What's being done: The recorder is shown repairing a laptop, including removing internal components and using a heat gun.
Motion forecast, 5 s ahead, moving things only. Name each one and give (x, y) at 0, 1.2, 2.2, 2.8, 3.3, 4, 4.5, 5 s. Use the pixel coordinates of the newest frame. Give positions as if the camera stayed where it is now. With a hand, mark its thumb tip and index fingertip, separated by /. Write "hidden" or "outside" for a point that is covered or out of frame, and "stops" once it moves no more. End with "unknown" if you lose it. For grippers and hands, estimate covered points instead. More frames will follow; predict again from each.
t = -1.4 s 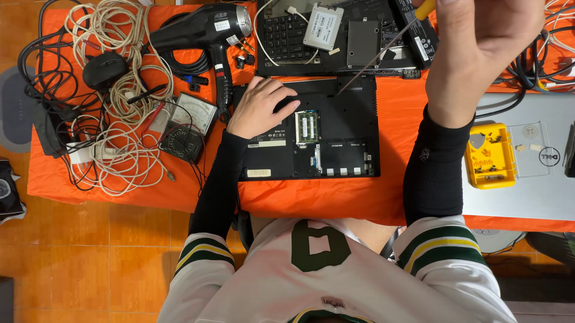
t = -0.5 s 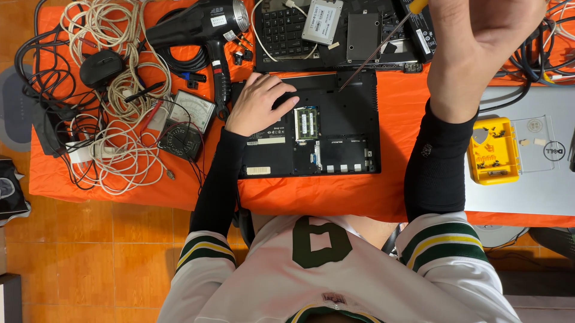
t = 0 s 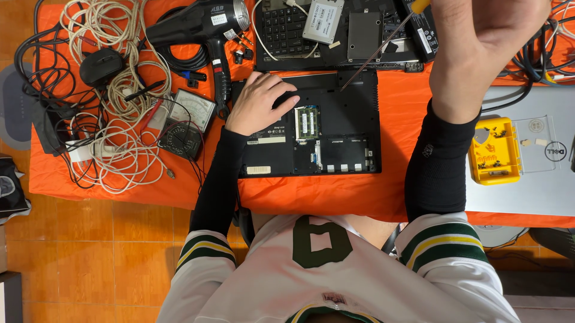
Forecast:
long screwdriver with yellow and red handle: (398, 30) (399, 30) (397, 31) (397, 31) (395, 33) (395, 34) (396, 34) (365, 90)
right hand: outside outside (442, 3)/outside (440, 12)/outside (441, 12)/outside (433, 8)/outside (436, 12)/outside (460, 75)/(472, 81)

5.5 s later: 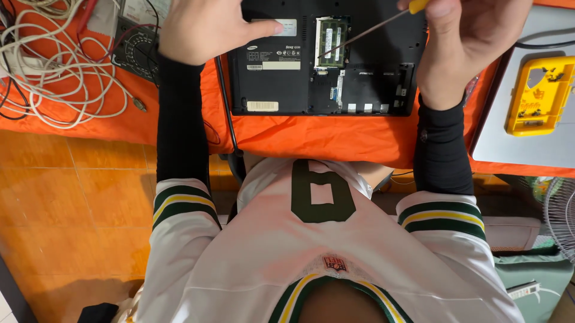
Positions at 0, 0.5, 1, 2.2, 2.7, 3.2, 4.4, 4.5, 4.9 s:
long screwdriver with yellow and red handle: (391, 19) (380, 37) (370, 43) (319, 41) (319, 25) (315, 29) hidden hidden (327, 68)
right hand: outside (398, 37)/(429, 9) (376, 47)/(393, 24) (313, 55)/(307, 37) (333, 40)/(328, 29) (318, 40)/(310, 28) (323, 88)/(298, 60) (323, 95)/(299, 72) (324, 82)/(293, 60)

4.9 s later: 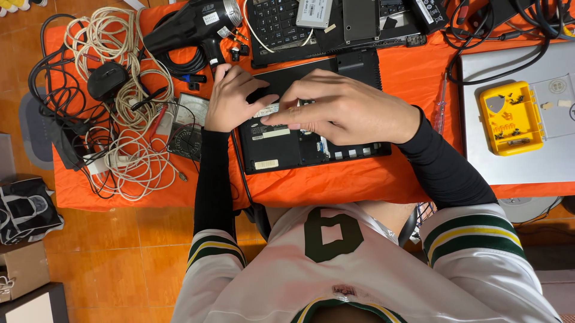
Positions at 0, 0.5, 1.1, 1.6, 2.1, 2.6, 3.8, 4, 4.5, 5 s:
right hand: (298, 135)/(269, 123) (301, 129)/(270, 122) (295, 129)/(271, 120) (303, 124)/(270, 117) (294, 134)/(270, 124) (294, 133)/(272, 123) (304, 126)/(271, 121) (294, 139)/(270, 128) (298, 128)/(270, 119) (291, 129)/(267, 114)

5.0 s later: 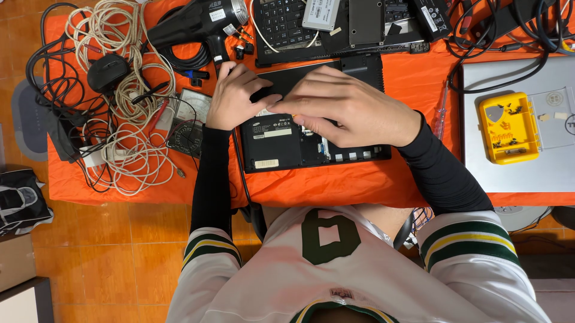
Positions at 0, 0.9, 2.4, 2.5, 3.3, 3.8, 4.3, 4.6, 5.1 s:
right hand: (298, 126)/(275, 111) (298, 135)/(279, 121) (297, 138)/(278, 125) (299, 137)/(277, 123) stops

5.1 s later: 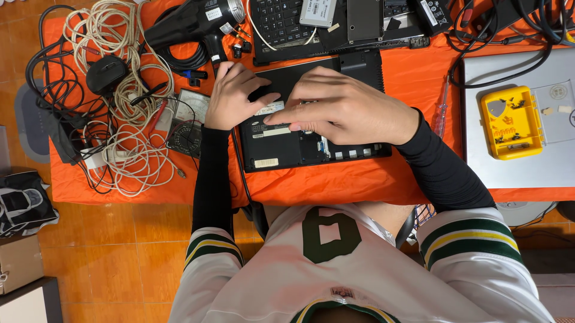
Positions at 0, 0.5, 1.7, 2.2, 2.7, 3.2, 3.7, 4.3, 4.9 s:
right hand: (295, 137)/(271, 121) (295, 143)/(271, 127) (298, 134)/(274, 122) (298, 134)/(274, 121) (304, 128)/(274, 119) (307, 126)/(274, 119) (300, 130)/(275, 114) (297, 132)/(275, 113) (295, 137)/(273, 117)

